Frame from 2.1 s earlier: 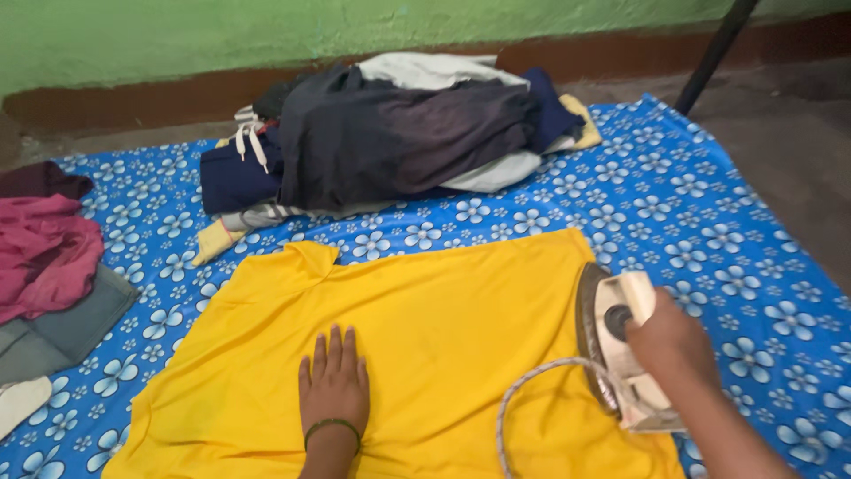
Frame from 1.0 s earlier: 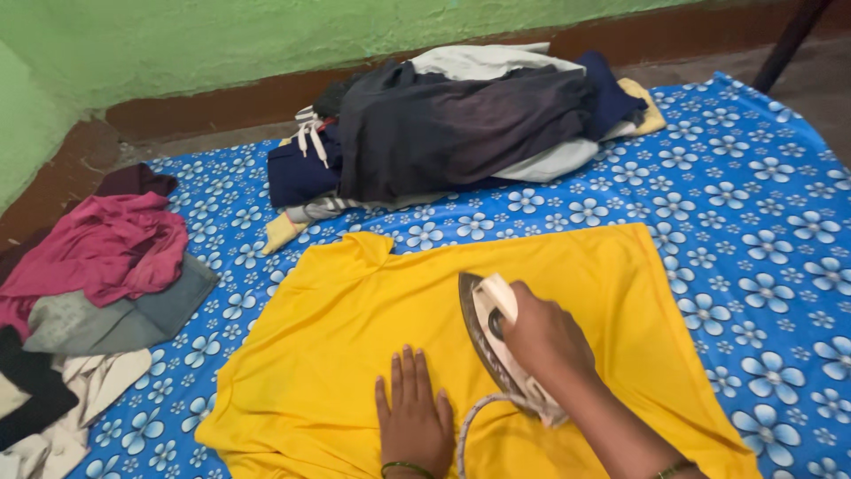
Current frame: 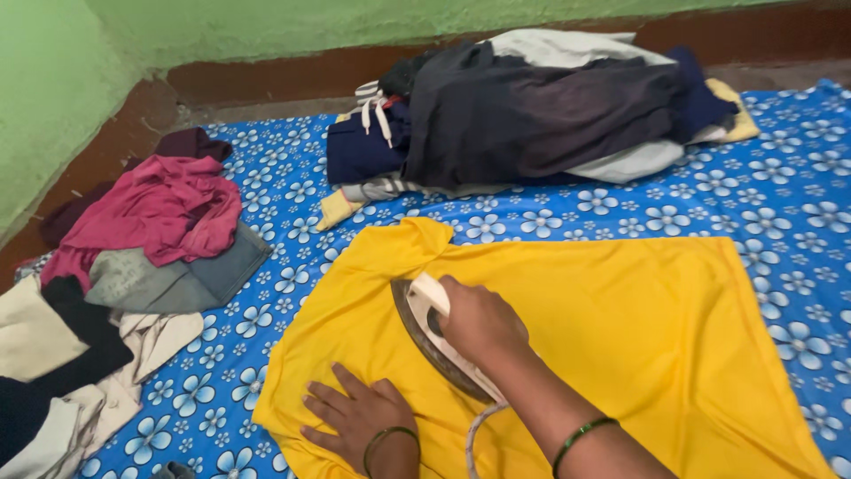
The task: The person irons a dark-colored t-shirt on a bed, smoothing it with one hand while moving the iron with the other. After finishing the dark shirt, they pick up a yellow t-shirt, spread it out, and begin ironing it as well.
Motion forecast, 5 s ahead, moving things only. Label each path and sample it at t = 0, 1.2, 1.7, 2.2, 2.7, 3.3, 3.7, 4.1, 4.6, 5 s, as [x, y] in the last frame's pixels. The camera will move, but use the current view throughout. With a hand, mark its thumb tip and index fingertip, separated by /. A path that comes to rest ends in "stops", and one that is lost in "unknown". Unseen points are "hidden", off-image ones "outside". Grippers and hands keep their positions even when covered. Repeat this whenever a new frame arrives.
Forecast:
white corded clothes iron: [441, 333] [403, 342] [481, 314] [545, 321] [641, 362] [690, 351] [755, 333] [811, 317] [786, 335] [798, 341]
yellow t-shirt: [532, 353] [532, 353] [532, 353] [532, 353] [534, 342] [638, 366] [615, 310] outside [574, 330] [553, 346]
left hand: [374, 385]/[332, 369] [375, 388]/[330, 371] [377, 385]/[334, 367] [360, 362]/[303, 357] [358, 355]/[337, 373] [446, 265]/[446, 242] [487, 69]/[433, 18] outside outside outside/[624, 454]
right hand: [444, 317]/[445, 296] [411, 323]/[405, 302] [487, 289]/[491, 270] [552, 295]/[562, 270] [652, 344]/[669, 321] [720, 332]/[721, 317] [794, 313]/[797, 298] outside [823, 319]/[830, 305] [826, 326]/[826, 303]

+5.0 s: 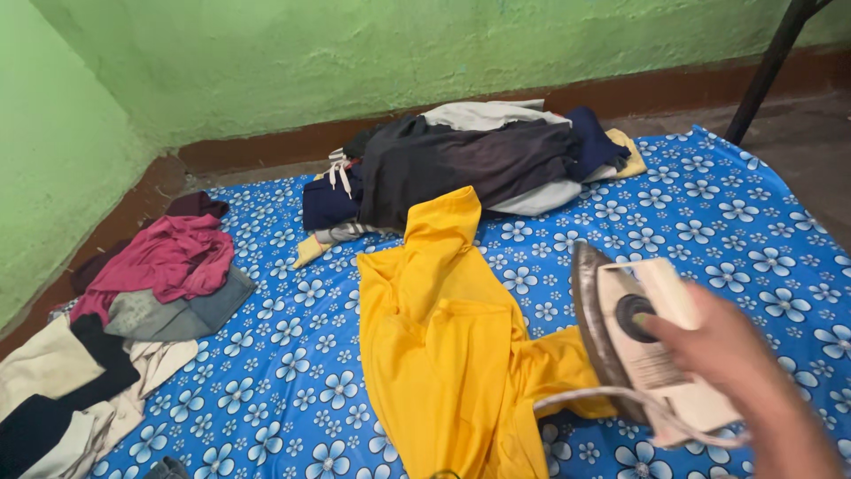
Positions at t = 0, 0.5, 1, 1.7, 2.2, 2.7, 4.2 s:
white corded clothes iron: [645, 339] [687, 344] [552, 389] [513, 395] [445, 399] [454, 399] [491, 391]
yellow t-shirt: [449, 353] [456, 356] [422, 361] [409, 354] [396, 345] [404, 344] [431, 357]
left hand: outside/[513, 444] outside/[470, 454] [389, 465]/[386, 446] [387, 441]/[394, 406] [370, 439]/[367, 410] [382, 444]/[349, 380] [380, 435]/[391, 383]
right hand: [645, 322]/[651, 305] [688, 324]/[693, 312] [537, 364]/[542, 348] [506, 380]/[514, 363] [429, 385]/[437, 356] [521, 389]/[562, 349] [491, 368]/[495, 353]

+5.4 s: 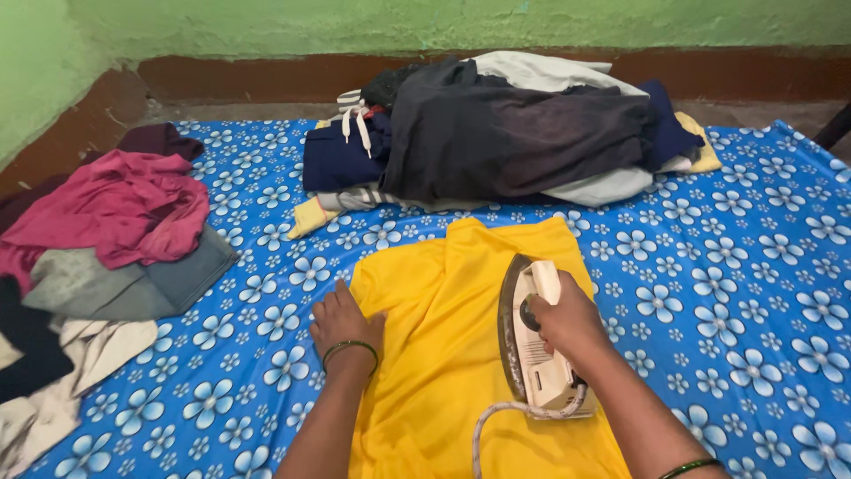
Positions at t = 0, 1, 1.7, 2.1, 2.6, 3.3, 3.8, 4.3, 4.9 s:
white corded clothes iron: [537, 335] [536, 336] [585, 429] [578, 428] [576, 424] [451, 377] [429, 443] [408, 402] [371, 374]
yellow t-shirt: [459, 359] [448, 364] [453, 365] [454, 372] [458, 406] [413, 422] [441, 409] [436, 434] [436, 434]
left hand: [382, 317]/[342, 284] [419, 376]/[386, 330] [489, 478]/[482, 470] [497, 459]/[500, 454] [501, 451]/[493, 446] [339, 398]/[328, 402] [313, 398]/[272, 415] [290, 405]/[255, 416] [304, 368]/[313, 345]
right hand: [533, 299]/[541, 281] [526, 303]/[536, 283] [586, 400]/[590, 367] [579, 398]/[583, 370] [567, 392]/[567, 352] [436, 343]/[446, 315] [413, 418]/[420, 381] [386, 377]/[390, 347] [351, 341]/[366, 316]

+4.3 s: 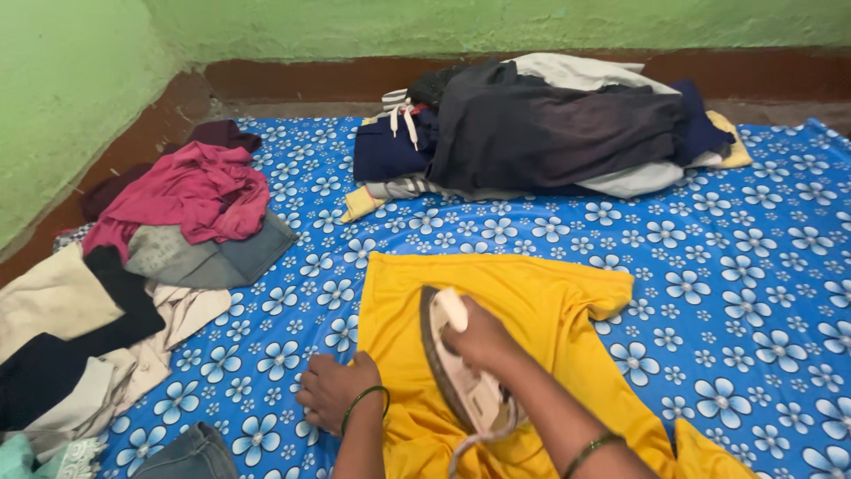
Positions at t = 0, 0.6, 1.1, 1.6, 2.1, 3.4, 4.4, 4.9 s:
white corded clothes iron: [463, 359] [428, 334] [505, 371] [514, 368] [530, 333] [535, 387] [597, 396] [636, 330]
left hand: [356, 357]/[326, 365] [377, 320]/[381, 303] [469, 364]/[446, 326] [468, 363]/[447, 324] [473, 360]/[452, 321] [482, 360]/[464, 321] [500, 380]/[464, 323] [521, 419]/[474, 324]
right hand: [446, 333]/[447, 309] [414, 302]/[425, 282] [497, 336]/[515, 313] [503, 334]/[520, 316] [521, 298]/[538, 283] [632, 365]/[659, 357] [599, 362]/[625, 324] [636, 288]/[666, 261]

